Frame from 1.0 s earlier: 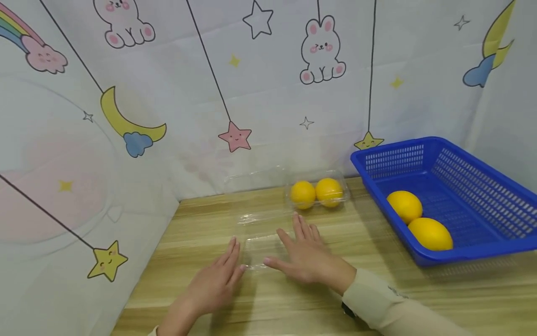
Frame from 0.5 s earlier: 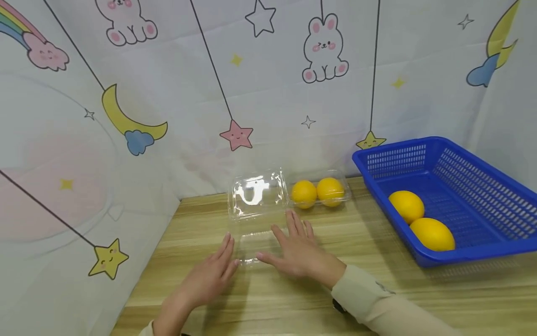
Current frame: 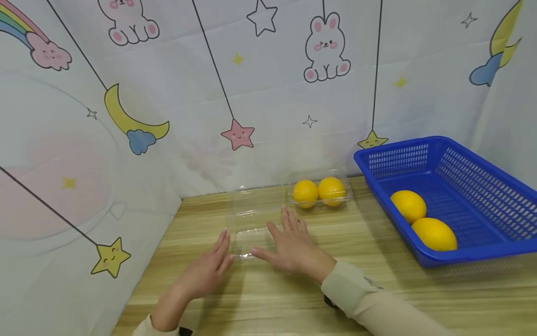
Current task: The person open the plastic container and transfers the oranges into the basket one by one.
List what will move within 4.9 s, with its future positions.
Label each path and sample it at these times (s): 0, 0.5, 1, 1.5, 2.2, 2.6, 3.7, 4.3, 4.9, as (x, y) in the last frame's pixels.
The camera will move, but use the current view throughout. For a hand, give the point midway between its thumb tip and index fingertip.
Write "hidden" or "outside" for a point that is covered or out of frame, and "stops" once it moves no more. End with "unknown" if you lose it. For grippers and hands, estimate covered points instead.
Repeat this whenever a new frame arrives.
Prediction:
clear plastic clamshell container: (257, 224) (252, 224) (246, 222) (241, 220) (239, 212) stops
left hand: (230, 243) (223, 243) (219, 242) (210, 237) (240, 215) (280, 213) (306, 199) (305, 198) (305, 204)
right hand: (256, 234) (249, 232) (254, 227) (250, 226) (261, 219) (283, 211) (315, 193) unknown

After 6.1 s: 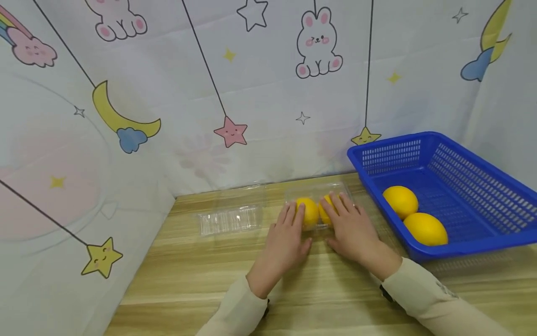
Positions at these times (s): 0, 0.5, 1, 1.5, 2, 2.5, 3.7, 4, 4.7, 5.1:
clear plastic clamshell container: (320, 206) (321, 217) stops
orange: (306, 212) (308, 223) stops
orange: (331, 209) (333, 219) (334, 223) (331, 222) (335, 221) (338, 220) (339, 219) (339, 220) (337, 220) (335, 224)
left hand: (303, 221) (303, 233) (304, 236) (291, 231) (284, 241) (289, 248) (289, 245) (290, 244) (289, 245) (288, 234)
right hand: (318, 218) (321, 232) (320, 236) (310, 232) (306, 242) (305, 240) (303, 238) (305, 235) (307, 239) (314, 228)

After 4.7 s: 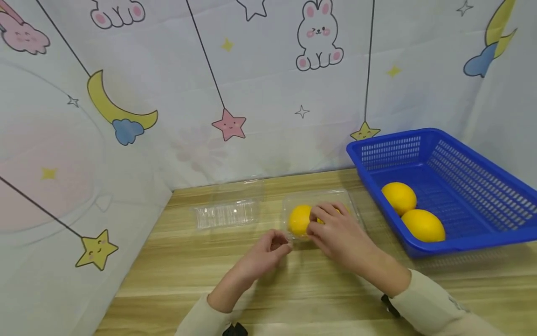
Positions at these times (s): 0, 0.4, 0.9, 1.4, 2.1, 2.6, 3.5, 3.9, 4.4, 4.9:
left hand: (286, 240) (285, 229) (295, 226) (303, 226) (304, 224) (304, 221) (285, 200) (282, 209) (285, 224) (287, 238)
right hand: (305, 234) (312, 223) (338, 219) (355, 224) (350, 229) (350, 230) (350, 231) (350, 231) (351, 227) (343, 217)

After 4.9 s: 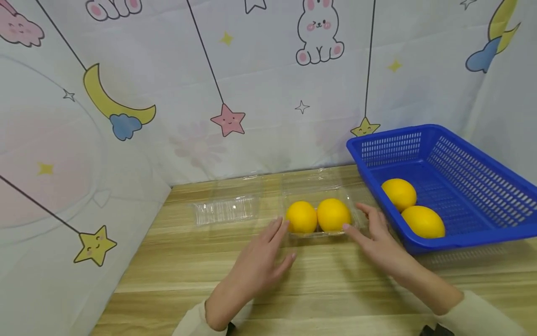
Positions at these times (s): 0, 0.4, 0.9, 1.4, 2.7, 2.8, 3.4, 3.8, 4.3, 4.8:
orange: (301, 217) (301, 217) (301, 217) (301, 216) (302, 217) (302, 217) (303, 217) (301, 216) (303, 205) (313, 208)
left hand: (286, 235) (289, 245) (292, 252) (296, 255) stops
right hand: (343, 213) (319, 212) (298, 210) (290, 210) (289, 218) (289, 218) (289, 216) (288, 214) (289, 202) (299, 209)

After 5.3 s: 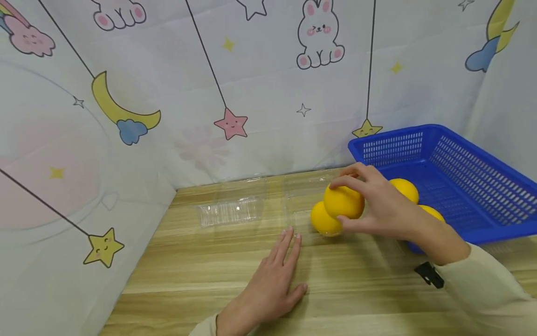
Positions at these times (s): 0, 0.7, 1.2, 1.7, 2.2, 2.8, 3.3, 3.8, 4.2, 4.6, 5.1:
orange: (344, 202) (389, 190) (416, 192) (439, 197) (459, 200) (461, 212) (461, 216) stops
right hand: (328, 204) (374, 194) (398, 195) (423, 199) (438, 198) (438, 209) (439, 212) (435, 210) (435, 207) stops

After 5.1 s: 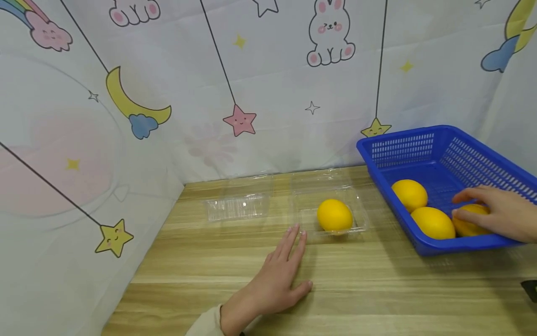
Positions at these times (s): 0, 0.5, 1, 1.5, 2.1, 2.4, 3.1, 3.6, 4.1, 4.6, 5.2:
right hand: (446, 207) (448, 208) (445, 208) (443, 197) (384, 188) (356, 194) (314, 207) stops

